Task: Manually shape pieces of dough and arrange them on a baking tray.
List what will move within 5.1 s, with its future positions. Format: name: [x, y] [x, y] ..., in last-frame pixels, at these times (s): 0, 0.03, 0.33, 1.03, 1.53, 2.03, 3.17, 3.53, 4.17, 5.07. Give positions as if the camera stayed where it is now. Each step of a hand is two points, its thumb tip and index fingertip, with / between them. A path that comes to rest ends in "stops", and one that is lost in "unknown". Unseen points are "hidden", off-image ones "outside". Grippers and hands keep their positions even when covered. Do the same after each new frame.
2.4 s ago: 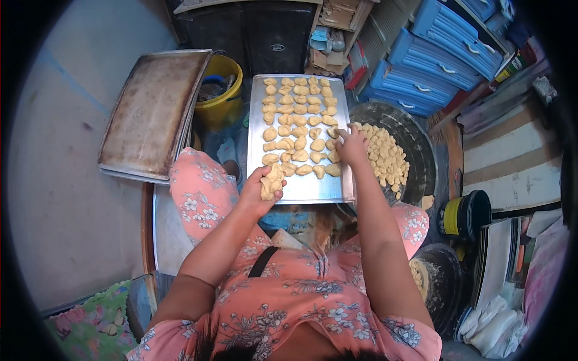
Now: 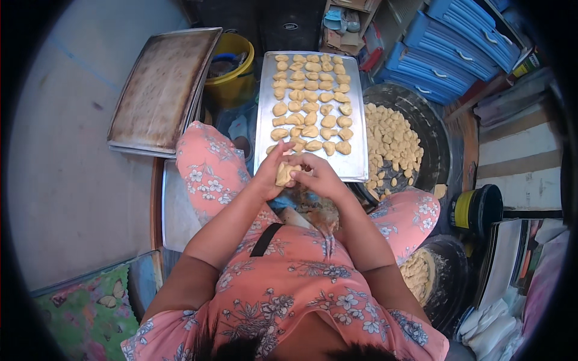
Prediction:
shiny metal baking tray: [182, 208] [182, 208] [182, 208] [182, 208] [182, 208] [182, 208] [194, 202] [193, 203] [137, 225] [250, 86]
small handful of dough pieces: [286, 173] [289, 174] [292, 168] [308, 162] [311, 149] hidden hidden hidden hidden hidden
dough piece: hidden hidden [322, 159] [341, 156] [349, 165] [354, 161] [349, 166] [349, 166] [349, 166] hidden
left hand: [286, 143]/[297, 144] [289, 143]/[300, 145] [298, 154]/[301, 155] [311, 158]/[313, 145] [329, 165]/[329, 157] [324, 167]/[326, 159] [203, 227]/[208, 225] [205, 230]/[212, 227] [126, 247]/[130, 249] [233, 194]/[228, 185]
right hand: [294, 172]/[291, 162] [296, 173]/[293, 165] [325, 151]/[329, 147] [333, 155]/[335, 143] [345, 169]/[349, 154] [345, 163]/[350, 157] [187, 232]/[181, 224] [187, 234]/[181, 225] [181, 230]/[177, 222] [338, 77]/[313, 82]

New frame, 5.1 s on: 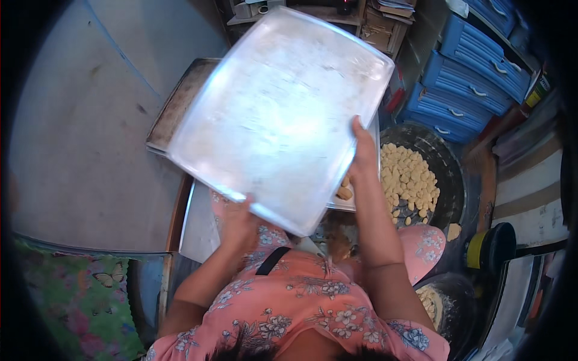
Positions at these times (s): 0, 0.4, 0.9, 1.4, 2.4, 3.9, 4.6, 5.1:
shiny metal baking tray: [282, 117] [340, 138] [334, 148] [324, 155] [333, 150] stops
large handful of dough pieces: hidden hidden hidden hidden [379, 199] [404, 138] [332, 146] hidden
dough piece: hidden hidden hidden hidden hidden hidden [306, 122] [314, 106]
left hand: [254, 206]/[251, 198] [278, 138]/[269, 134] [293, 156]/[286, 146] [282, 159]/[276, 153] [388, 163]/[383, 156] [423, 127]/[410, 123] [312, 123]/[311, 115] [313, 105]/[313, 99]
right hand: [355, 116]/[336, 119] [391, 123]/[378, 127] [379, 146]/[384, 144] [380, 85]/[402, 65] [390, 209]/[382, 223] [415, 130]/[410, 127] [338, 138]/[354, 118] [337, 121]/[340, 113]

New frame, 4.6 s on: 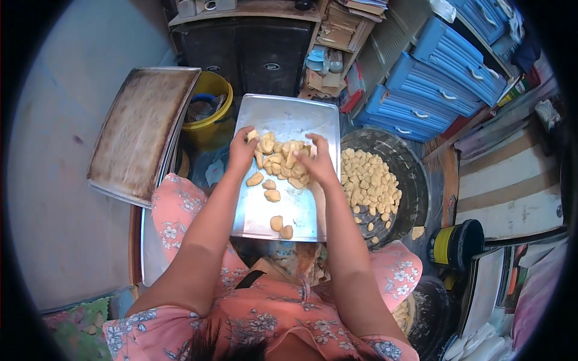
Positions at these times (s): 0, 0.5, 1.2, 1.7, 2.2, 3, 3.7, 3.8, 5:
dough piece: [252, 135] [257, 114] [263, 104] stops
dough piece: hidden hidden hidden hidden [315, 112] [336, 113] [324, 109] stops
left hand: [259, 137]/[258, 128] [260, 115]/[259, 108] [266, 111]/[269, 103] [283, 115]/[288, 106] [296, 112]/[300, 101] [300, 108]/[304, 103] [282, 110]/[283, 98] [279, 112]/[280, 99] [269, 117]/[272, 109]
right hand: [290, 156]/[306, 130] [287, 135]/[291, 124] [290, 126]/[291, 110] [306, 116]/[310, 113] [312, 116]/[313, 108] [339, 112]/[344, 105] [313, 135]/[318, 121] [308, 138]/[311, 124] [288, 124]/[295, 112]

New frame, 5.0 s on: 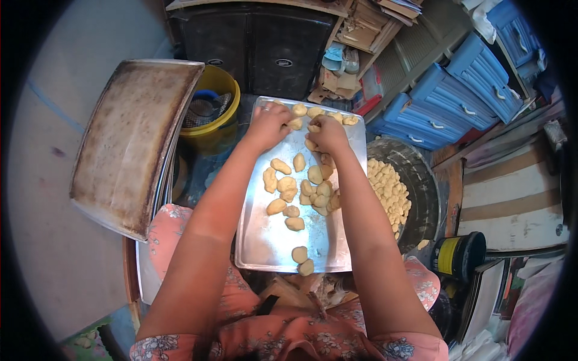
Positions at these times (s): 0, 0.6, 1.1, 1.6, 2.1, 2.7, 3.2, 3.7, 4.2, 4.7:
left hand: [285, 123]/[289, 114] [308, 130]/[316, 122] [311, 140]/[314, 132] [334, 131]/[336, 127] [281, 159]/[281, 151] [292, 143]/[300, 134] [305, 146]/[315, 141] [325, 147]/[328, 139] [321, 141]/[323, 135] [265, 175]/[275, 164]
right hand: [306, 133]/[313, 118] [327, 133]/[330, 127] [336, 147]/[338, 144] [352, 146]/[353, 137] [298, 138]/[298, 126] [321, 137]/[322, 129] [326, 142]/[332, 135] [336, 152]/[342, 142] [345, 163]/[351, 153] [344, 157]/[342, 147]

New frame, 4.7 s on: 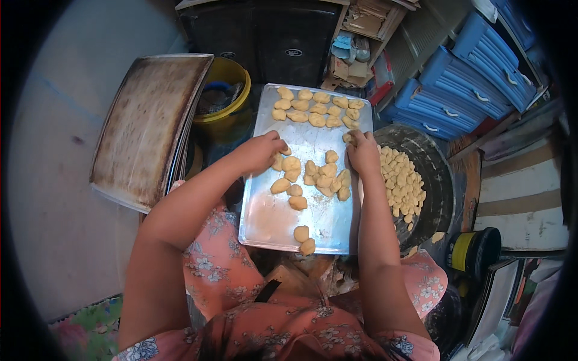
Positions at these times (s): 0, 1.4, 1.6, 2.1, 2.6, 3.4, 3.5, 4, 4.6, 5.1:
dough piece: hidden hidden hidden [327, 177] [347, 144] [354, 135] stops
dough piece: hidden hidden hidden hidden hidden hidden hidden [316, 146] [332, 139] [336, 159]
left hand: [274, 158]/[284, 148] [294, 144]/[299, 138] [289, 155]/[294, 149] [291, 142]/[289, 137] [302, 154]/[306, 141] [289, 163]/[299, 153] [283, 162]/[293, 152] [300, 145]/[299, 131] [297, 143]/[302, 134] [301, 149]/[300, 141]
right hand: [352, 142]/[351, 133] [335, 136]/[342, 137] [335, 137]/[341, 134] [326, 185]/[327, 177] [353, 142]/[355, 137] [354, 136]/[359, 125] [357, 144]/[359, 133] [310, 152]/[312, 137] [327, 143]/[335, 133] [336, 162]/[337, 154]

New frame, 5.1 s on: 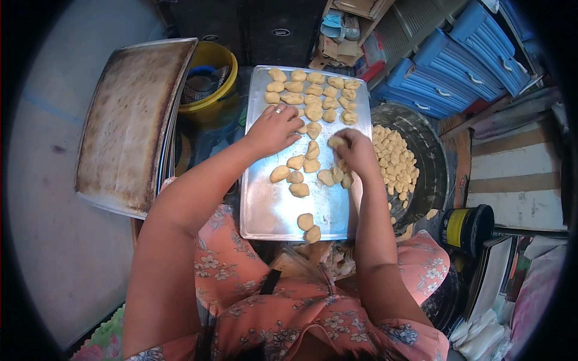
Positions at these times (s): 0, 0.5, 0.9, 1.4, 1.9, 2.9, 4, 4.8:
dough piece: [336, 142] [334, 130] stops
left hand: [299, 133]/[298, 124] [302, 127]/[306, 120] [275, 106]/[274, 98] [277, 137]/[277, 126] [272, 128]/[279, 121] [283, 143]/[291, 138] [305, 172]/[310, 159] [269, 148]/[267, 137]
right hand: [336, 144]/[336, 136] [320, 154]/[323, 142] [352, 127]/[358, 121] [337, 112]/[342, 110] [312, 129]/[319, 119] [319, 152]/[325, 140] [350, 149]/[357, 144] [301, 178]/[296, 172]

